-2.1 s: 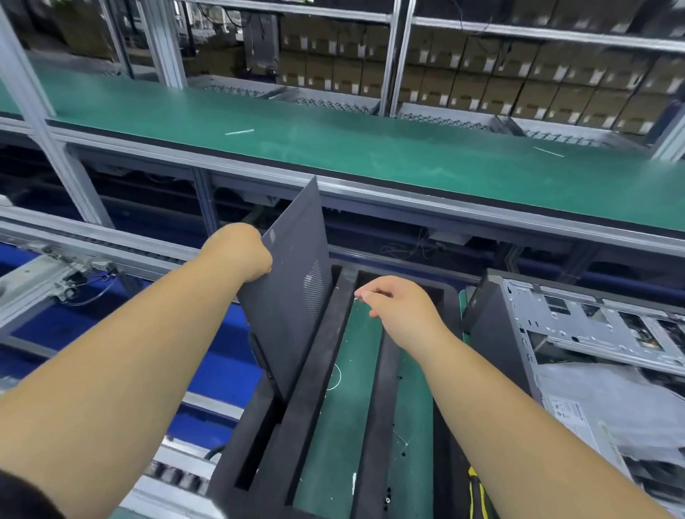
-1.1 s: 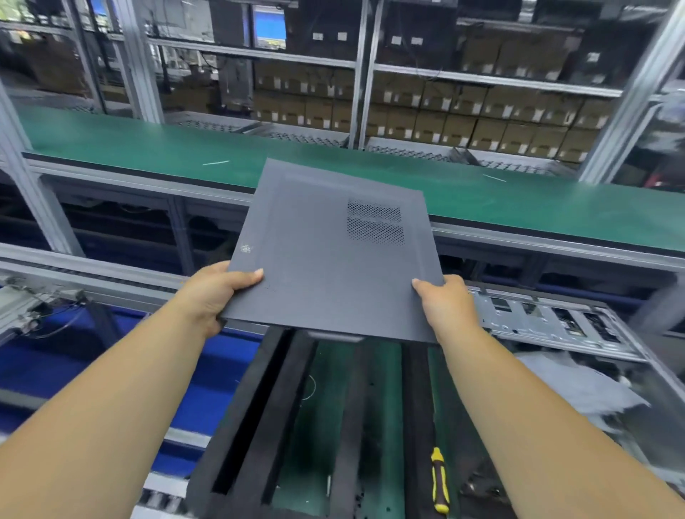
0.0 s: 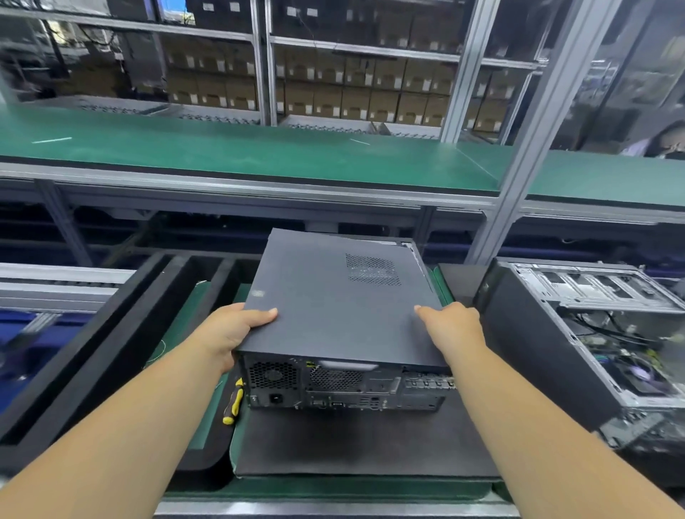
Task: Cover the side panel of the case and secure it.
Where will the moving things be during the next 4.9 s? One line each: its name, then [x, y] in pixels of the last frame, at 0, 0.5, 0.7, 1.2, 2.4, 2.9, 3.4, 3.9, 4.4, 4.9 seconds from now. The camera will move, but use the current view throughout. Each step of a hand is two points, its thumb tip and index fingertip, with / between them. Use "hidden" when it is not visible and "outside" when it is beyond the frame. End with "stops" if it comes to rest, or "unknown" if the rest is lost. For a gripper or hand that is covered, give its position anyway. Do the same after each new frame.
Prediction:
left hand: [279, 314]/[278, 310] [290, 309]/[289, 308] [289, 310]/[270, 321] [285, 309]/[250, 319] [257, 297]/[243, 317] [264, 302]/[244, 321] [308, 310]/[301, 290] [343, 358]/[335, 298] [344, 361]/[336, 296] [320, 357]/[279, 297]
right hand: [421, 305]/[446, 310] [423, 305]/[447, 310] [422, 303]/[446, 311] [413, 306]/[438, 311] [374, 287]/[417, 269] [374, 288]/[419, 270] [382, 272]/[379, 261] [361, 309]/[369, 295] [354, 326]/[367, 293] [388, 344]/[431, 311]

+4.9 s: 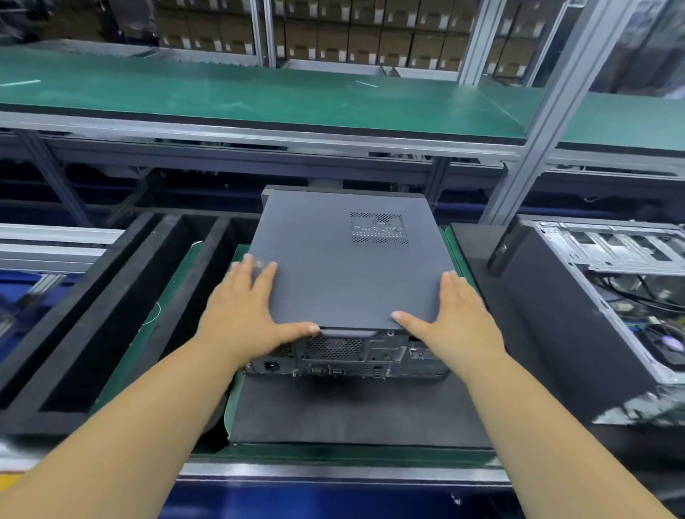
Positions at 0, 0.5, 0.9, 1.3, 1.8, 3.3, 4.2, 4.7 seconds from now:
yellow and black screwdriver: [229, 368] [229, 368] [229, 368] [229, 368] [229, 368] [181, 344] [136, 281] [139, 268]
small silver screw: hidden hidden hidden hidden hidden hidden [106, 300] [139, 286]
left hand: [316, 326]/[272, 258] [290, 317]/[255, 279] [290, 319]/[254, 281] [177, 308]/[187, 303] [64, 335]/[75, 312] [95, 343]/[115, 326] [146, 314]/[162, 312] [162, 291]/[169, 290]
right hand: [394, 312]/[443, 275] [416, 331]/[446, 301] [415, 329]/[446, 298] [331, 294]/[332, 268] [172, 305]/[147, 291] [184, 336]/[193, 336] [150, 272]/[149, 274] [159, 258]/[153, 263]

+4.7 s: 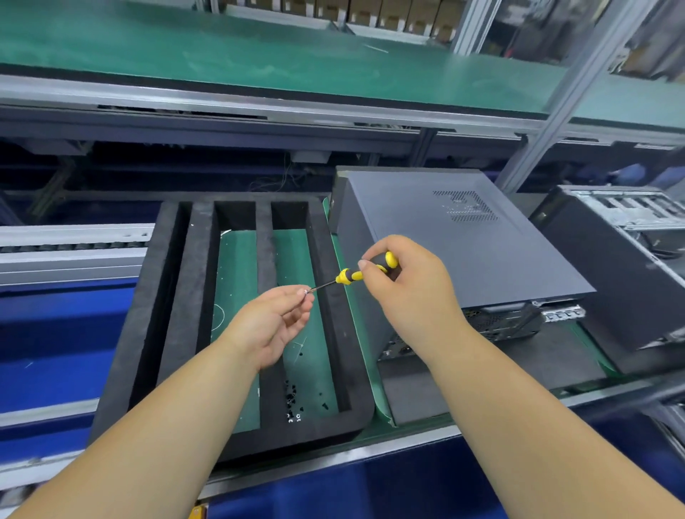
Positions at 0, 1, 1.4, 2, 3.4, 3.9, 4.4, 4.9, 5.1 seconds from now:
yellow and black screwdriver: [353, 275] [682, 339] [664, 345] [642, 341] [622, 339] [625, 340] [626, 339] [619, 339] [628, 338]
small silver screw: [307, 292] [589, 315] [609, 304] [605, 301] [597, 299] stops
left hand: [304, 294]/[309, 291] [558, 309]/[569, 312] [598, 296]/[595, 284] [578, 300]/[586, 277] stops
right hand: [363, 261]/[364, 267] outside [667, 351]/[667, 358] [647, 345]/[646, 362] [636, 333]/[623, 360] [620, 340]/[635, 369] [625, 337]/[629, 360] [613, 335]/[629, 357] [624, 333]/[647, 367]

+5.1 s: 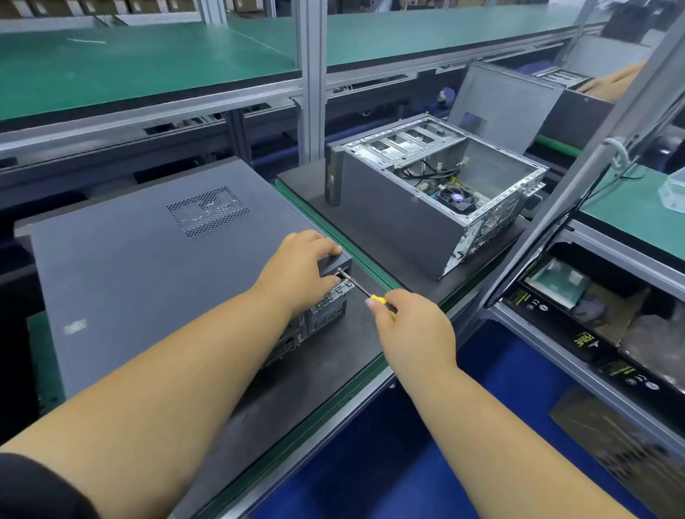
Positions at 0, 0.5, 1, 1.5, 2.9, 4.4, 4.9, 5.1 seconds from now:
left hand: [339, 276]/[339, 250] [335, 275]/[337, 247] [335, 274]/[338, 247] [347, 285]/[351, 244] [342, 272]/[353, 276] [337, 265]/[351, 268] stops
right hand: [376, 297]/[399, 326] [369, 300]/[380, 312] [376, 290]/[371, 313] [371, 298]/[380, 313] [357, 315]/[362, 327] [368, 300]/[363, 316] [375, 299]/[381, 289] [371, 295]/[370, 304]

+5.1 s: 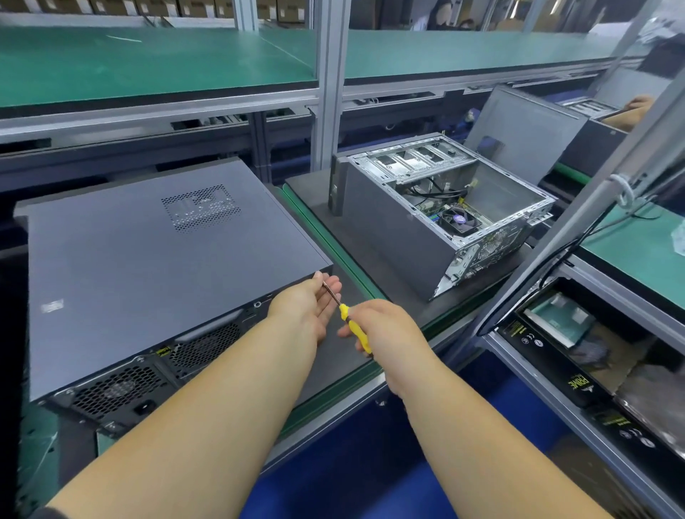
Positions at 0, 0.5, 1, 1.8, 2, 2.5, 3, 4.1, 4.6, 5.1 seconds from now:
left hand: [321, 275]/[332, 279] [316, 283]/[333, 279] [317, 269]/[331, 280] [327, 283]/[333, 283] [327, 283]/[333, 283] [329, 284]/[332, 285] [325, 284]/[331, 287] [327, 286]/[335, 289] [328, 285]/[335, 288] [336, 283]/[337, 289]
right hand: [345, 308]/[342, 318] [353, 306]/[345, 313] [347, 325]/[349, 312] [352, 304]/[334, 338] [336, 312]/[344, 325] [341, 309]/[344, 328] [348, 303]/[344, 329] [351, 298]/[343, 327] [353, 298]/[346, 325] [350, 301]/[357, 332]

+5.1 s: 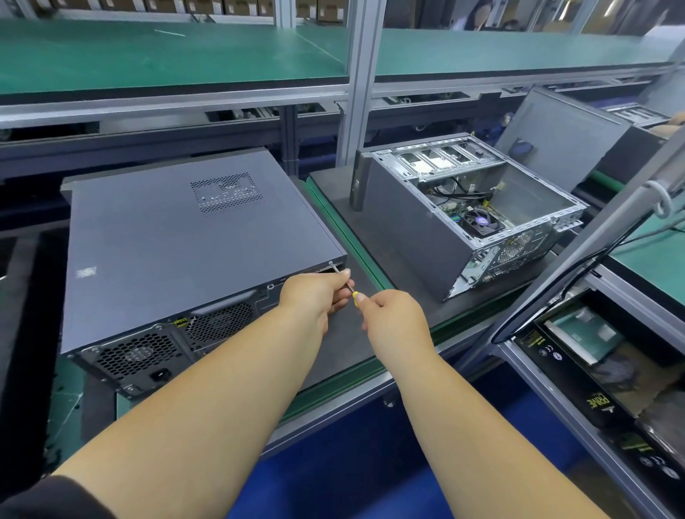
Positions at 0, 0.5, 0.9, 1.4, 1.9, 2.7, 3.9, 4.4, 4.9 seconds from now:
yellow and black screwdriver: [355, 296] [341, 296] [160, 333] outside hidden outside hidden outside [56, 399]
small silver screw: hidden hidden hidden hidden hidden outside hidden outside [10, 409]
left hand: [347, 273]/[348, 279] [318, 259]/[327, 267] [70, 314]/[73, 320] outside unknown
right hand: [360, 291]/[365, 322] [342, 300]/[340, 314] [177, 331]/[179, 330] outside unknown

